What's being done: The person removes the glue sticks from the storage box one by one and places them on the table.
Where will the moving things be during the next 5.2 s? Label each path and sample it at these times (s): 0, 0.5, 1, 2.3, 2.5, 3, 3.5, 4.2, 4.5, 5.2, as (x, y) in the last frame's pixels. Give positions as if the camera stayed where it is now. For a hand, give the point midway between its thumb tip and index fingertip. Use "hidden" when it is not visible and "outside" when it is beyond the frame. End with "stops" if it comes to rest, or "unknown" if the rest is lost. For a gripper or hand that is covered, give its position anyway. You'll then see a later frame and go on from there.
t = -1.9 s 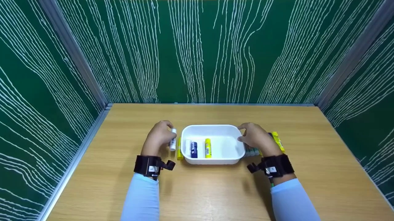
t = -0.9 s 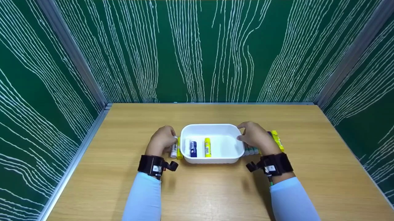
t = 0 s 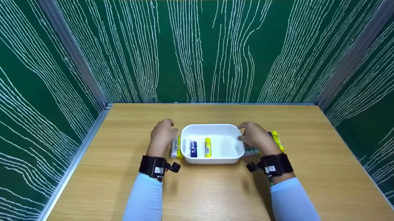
yellow glue stick: (208, 147) (208, 147) (208, 147) (210, 146) (211, 146) (211, 146) (211, 143) (201, 132) (193, 130) (176, 130)
left hand: (184, 126) (201, 123) (218, 134) (219, 143) (219, 142) (220, 140) (222, 134) (211, 122) (203, 120) (185, 120)

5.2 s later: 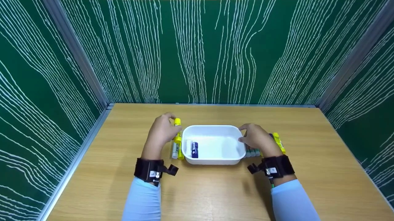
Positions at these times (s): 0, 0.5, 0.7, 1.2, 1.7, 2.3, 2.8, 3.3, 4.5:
yellow glue stick: (177, 131) (170, 137) (170, 141) (170, 146) stops
dark blue glue stick with white cap: (195, 149) (195, 149) (195, 149) (195, 149) (195, 149) (195, 149) (195, 149) hidden (203, 152)
left hand: (186, 121) (179, 129) (178, 133) (180, 139) (179, 138) (180, 131) (205, 133) (207, 142) (209, 147)

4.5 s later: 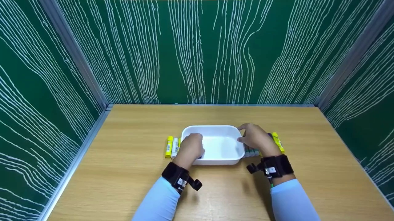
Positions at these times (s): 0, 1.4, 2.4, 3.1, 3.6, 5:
dark blue glue stick with white cap: (201, 153) (186, 134) (167, 137) (162, 145) stops
left hand: (208, 147) (196, 125) (176, 129) (171, 136) (172, 138) (204, 138)

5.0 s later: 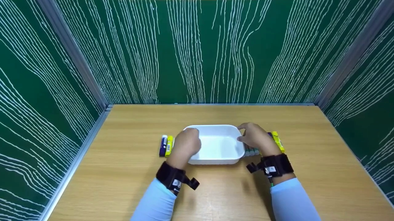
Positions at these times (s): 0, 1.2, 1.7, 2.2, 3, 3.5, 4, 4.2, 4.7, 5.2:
plain white glue stick: hidden hidden hidden hidden hidden (182, 133) (168, 131) (163, 134) (159, 138) (159, 143)
left hand: (204, 137) (203, 140) (204, 143) (205, 144) (206, 132) (191, 123) (176, 123) (171, 126) (167, 130) (167, 135)

